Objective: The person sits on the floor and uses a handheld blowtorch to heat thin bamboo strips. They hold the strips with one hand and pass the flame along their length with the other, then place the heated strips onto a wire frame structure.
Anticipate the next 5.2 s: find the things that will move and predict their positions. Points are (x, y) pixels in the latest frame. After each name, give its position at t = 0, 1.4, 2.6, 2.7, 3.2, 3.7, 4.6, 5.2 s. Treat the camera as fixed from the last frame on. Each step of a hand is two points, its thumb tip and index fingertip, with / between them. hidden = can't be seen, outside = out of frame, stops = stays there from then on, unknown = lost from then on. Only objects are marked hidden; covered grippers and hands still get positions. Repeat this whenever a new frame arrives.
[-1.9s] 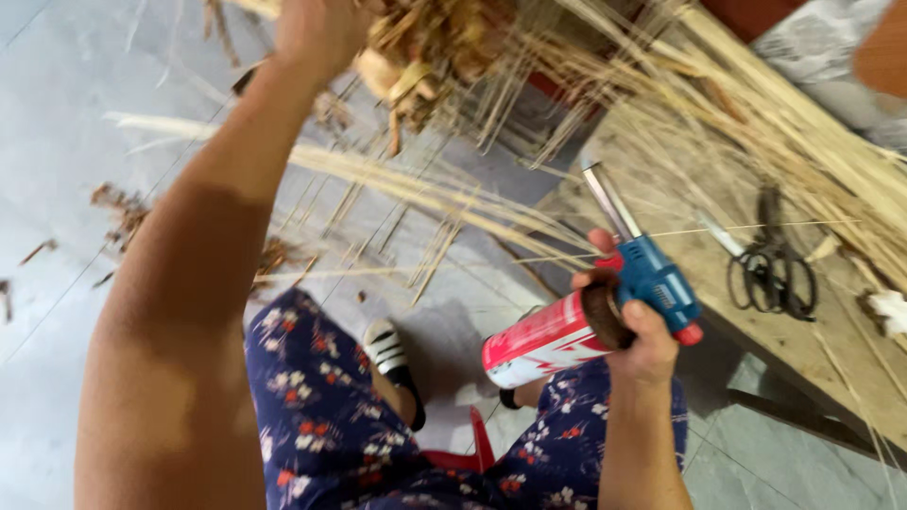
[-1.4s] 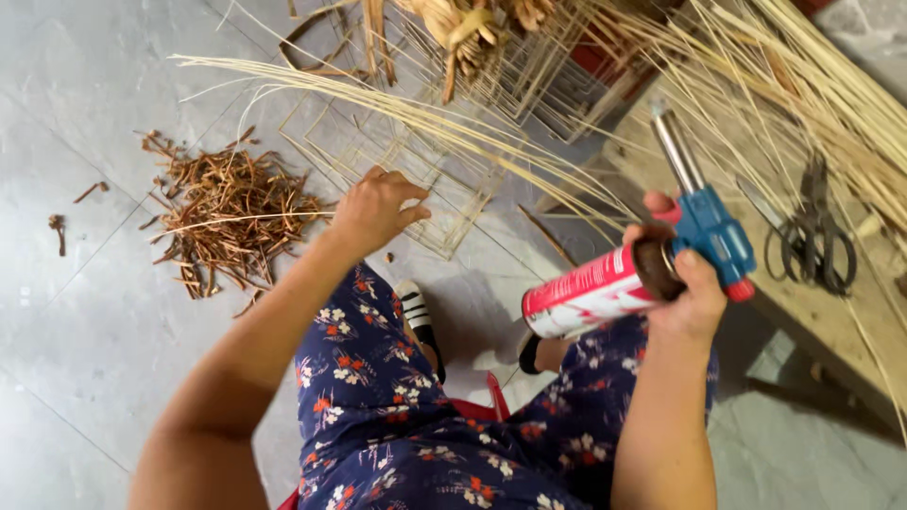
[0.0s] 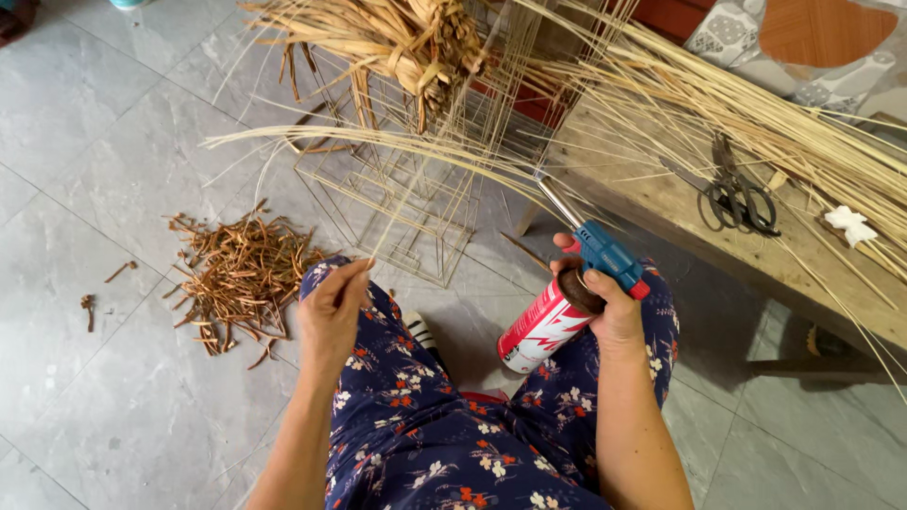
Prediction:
blue blowtorch on red and white gas canister: (572, 295) (578, 296) (604, 289) (610, 288) (646, 291) (661, 295) (677, 292) (659, 297)
long thin bamboo strip: (385, 234) (408, 274) (415, 291) (419, 289) (432, 299) (423, 313) (401, 328) (405, 319)
left hand: (360, 276)/(365, 264) (380, 301)/(382, 287) (363, 332)/(367, 315) (361, 334)/(365, 318) (349, 350)/(355, 334) (336, 362)/(344, 345) (302, 382)/(311, 366) (311, 374)/(318, 355)
right hand: (591, 276)/(578, 236) (601, 280)/(589, 239) (635, 272)/(626, 231) (641, 270)/(633, 230) (683, 275)/(677, 234) (705, 281)/(699, 241) (728, 282)/(722, 243) (702, 284)/(693, 242)

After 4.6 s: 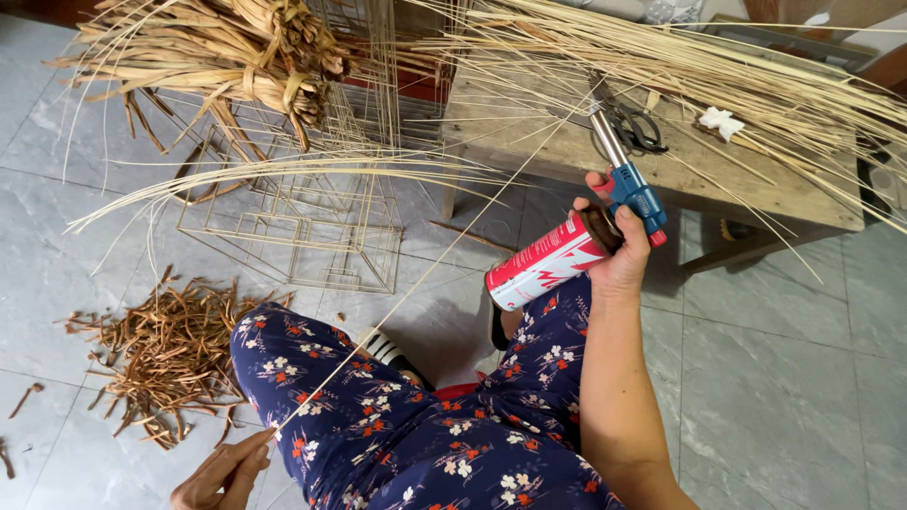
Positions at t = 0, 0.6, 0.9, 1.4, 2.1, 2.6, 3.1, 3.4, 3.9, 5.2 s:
blue blowtorch on red and white gas canister: (588, 234) (573, 244) (545, 265) (515, 292) (486, 317) (489, 314) (518, 273) (515, 283) (515, 292) (501, 298)
long thin bamboo strip: (349, 357) (347, 348) (349, 339) (347, 320) (352, 287) (364, 273) hidden hidden hidden (369, 249)
left hand: (260, 451)/(265, 430) (265, 439)/(266, 418) (272, 421)/(274, 400) (273, 408)/(274, 389) (305, 338)/(309, 323) (327, 317)/(331, 303) (288, 315)/(293, 297) (116, 232)/(129, 228) outside (336, 276)/(341, 282)
right hand: (626, 211)/(612, 175) (604, 220)/(587, 182) (566, 243)/(545, 203) (527, 276)/(501, 239) (490, 307)/(460, 272) (496, 301)/(466, 268) (538, 251)/(518, 210) (532, 263)/(508, 227) (532, 274)/(504, 233) (516, 282)/(483, 248)

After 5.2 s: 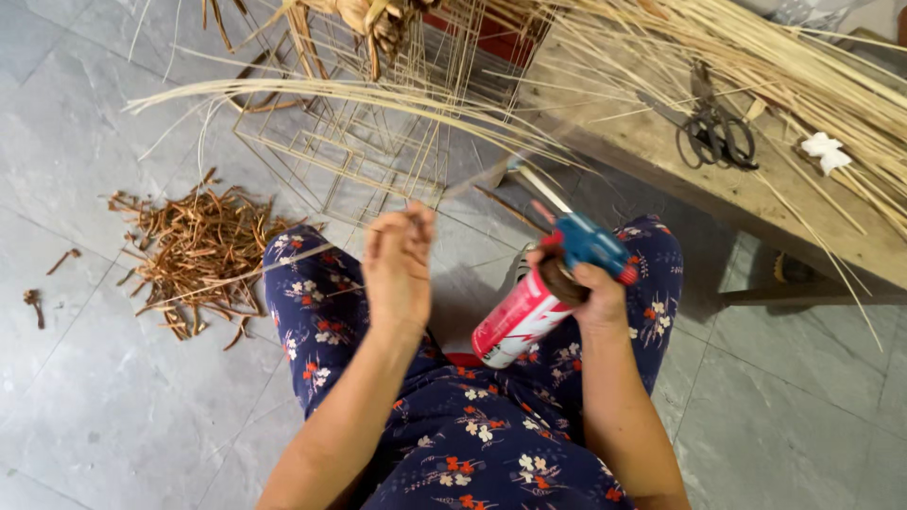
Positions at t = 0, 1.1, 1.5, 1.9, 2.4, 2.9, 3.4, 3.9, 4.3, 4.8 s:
blue blowtorch on red and white gas canister: (556, 283) (540, 282) (529, 302) (542, 280) (520, 304) (544, 277) (538, 285) (554, 269) (552, 269) (543, 275)
long thin bamboo strip: (437, 200) (441, 215) (433, 200) (432, 201) (432, 202) (428, 215) (430, 213) (417, 216) (423, 260) (420, 292)
left hand: (398, 219)/(401, 226) (402, 250)/(403, 238) (382, 246)/(382, 235) (375, 254)/(375, 243) (374, 258)/(374, 247) (361, 275)/(360, 262) (355, 283)/(355, 268) (340, 300)/(341, 284) (349, 318)/(354, 307) (347, 341)/(359, 329)
right hand: (579, 271)/(548, 228) (555, 269)/(526, 228) (533, 291)/(509, 251) (551, 261)/(535, 221) (524, 289)/(502, 251) (553, 255)/(539, 221) (546, 261)/(532, 224) (571, 244)/(557, 213) (569, 244)/(552, 211) (556, 253)/(529, 211)

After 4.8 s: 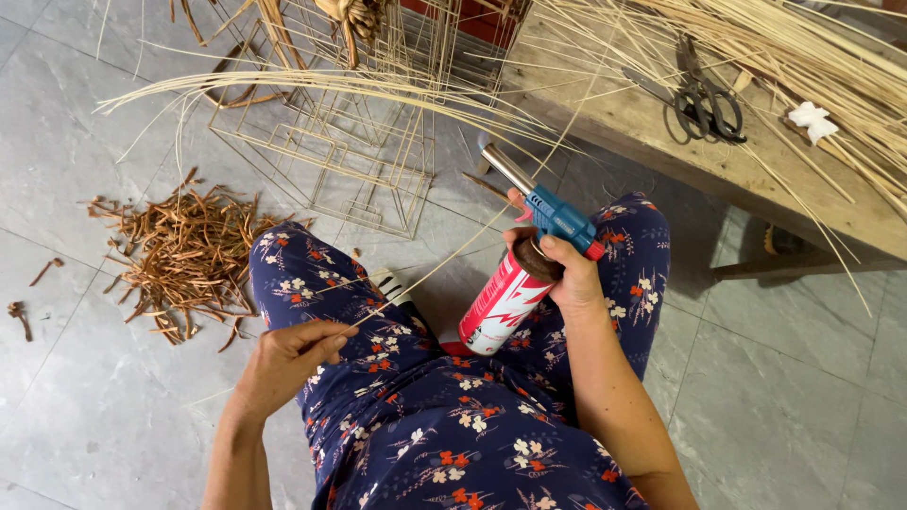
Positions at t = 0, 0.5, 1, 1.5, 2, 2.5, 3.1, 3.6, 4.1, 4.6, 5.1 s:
blue blowtorch on red and white gas canister: (533, 264) (524, 273) (525, 280) (523, 280) (540, 261) (533, 264) (544, 285) (545, 301) (570, 269) (592, 243) (626, 209)
long thin bamboo strip: (411, 286) (416, 239) (383, 222) (384, 229) (384, 228) (401, 277) (429, 236) (424, 214) (396, 221) (409, 226) (408, 227)
left hand: (338, 339)/(350, 326) (375, 277)/(373, 265) (338, 276)/(337, 263) (339, 286)/(338, 272) (324, 296)/(325, 281) (340, 319)/(343, 303) (401, 266)/(410, 256) (366, 270)/(368, 258) (348, 267)/(352, 255) stops
right hand: (545, 241)/(517, 199) (536, 254)/(507, 207) (529, 263)/(512, 219) (528, 267)/(510, 223) (556, 238)/(542, 201) (548, 246)/(523, 196) (555, 272)/(532, 221) (551, 291)/(532, 240) (577, 255)/(561, 208) (606, 223)/(596, 177) (647, 184)/(637, 143)

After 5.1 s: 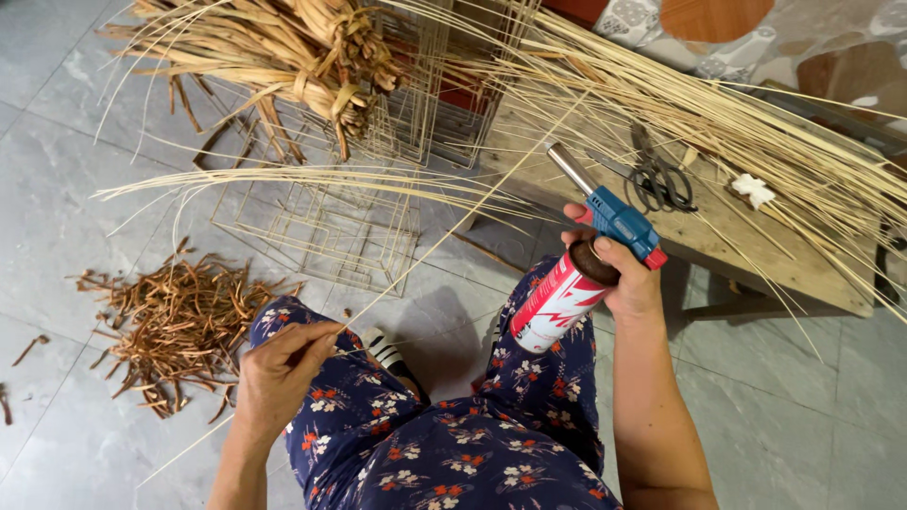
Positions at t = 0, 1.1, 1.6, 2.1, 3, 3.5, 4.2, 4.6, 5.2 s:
blue blowtorch on red and white gas canister: (588, 266) (562, 303) (582, 285) (529, 332) (530, 328) (513, 322) (520, 341) (501, 319) (519, 357)
long thin bamboo strip: (385, 290) (391, 276) (387, 283) (375, 261) (378, 279) (415, 279) (391, 278) (442, 292) (399, 279)
left hand: (330, 341)/(336, 324) (329, 331)/(332, 316) (327, 331)/(330, 312) (338, 306)/(338, 292) (361, 301)/(365, 287) (409, 292)/(410, 283) (373, 304)/(377, 289) (429, 315)/(434, 297) (380, 301)/(382, 296)
right hand: (604, 244)/(592, 206) (572, 290)/(552, 246) (597, 265)/(582, 231) (532, 319)/(516, 275) (534, 313)/(519, 271) (522, 309)/(502, 267) (525, 328)/(505, 284) (510, 304)/(487, 254) (519, 349)/(498, 300)

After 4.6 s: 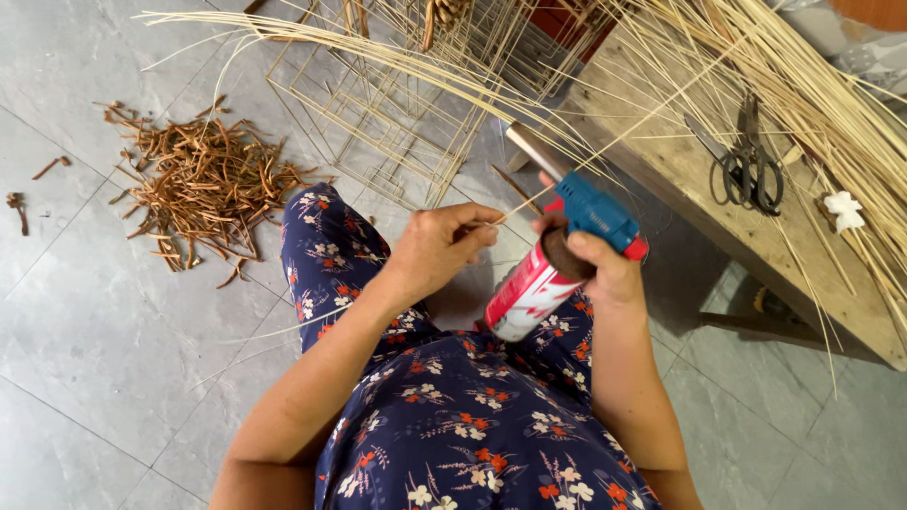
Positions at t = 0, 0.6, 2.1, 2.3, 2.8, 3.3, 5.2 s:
blue blowtorch on red and white gas canister: (561, 258) (570, 300) (586, 254) (567, 293) (568, 288) (562, 284) (583, 246)
long thin bamboo strip: (506, 215) (469, 188) (467, 197) (465, 184) (461, 183) (447, 229) hidden
left hand: (487, 235)/(495, 218) (444, 206)/(444, 202) (434, 216)/(439, 208) (433, 208)/(437, 200) (430, 206)/(437, 196) (419, 243)/(434, 229) outside
right hand: (579, 244)/(565, 188) (575, 291)/(562, 239) (603, 237)/(598, 179) (569, 281)/(559, 228) (576, 274)/(566, 228) (570, 278)/(564, 214) (617, 237)/(584, 201)

